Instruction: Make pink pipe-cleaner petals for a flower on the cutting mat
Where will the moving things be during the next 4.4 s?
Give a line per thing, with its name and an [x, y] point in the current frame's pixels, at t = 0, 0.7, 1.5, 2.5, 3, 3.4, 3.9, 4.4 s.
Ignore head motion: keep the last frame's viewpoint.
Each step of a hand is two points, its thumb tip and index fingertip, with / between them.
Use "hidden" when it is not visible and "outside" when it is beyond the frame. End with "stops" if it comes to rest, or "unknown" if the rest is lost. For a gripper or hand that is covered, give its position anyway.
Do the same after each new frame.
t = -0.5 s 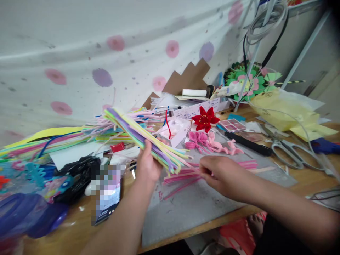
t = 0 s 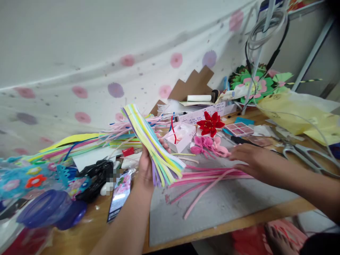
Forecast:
bundle of multicolored pipe cleaners: [151, 145] [147, 162] [158, 186] [146, 166] [137, 142] [133, 130] [129, 120] [129, 120]
light pink pipe cleaner: [203, 176] [209, 185] [209, 185] [209, 185] [209, 185] [209, 185] [215, 189] [205, 192]
pink pipe cleaner: hidden hidden hidden [187, 170] [200, 169] [206, 168] hidden hidden
left hand: [148, 141]/[156, 139] [166, 168]/[174, 165] [165, 176]/[165, 164] [161, 165]/[156, 157] unknown

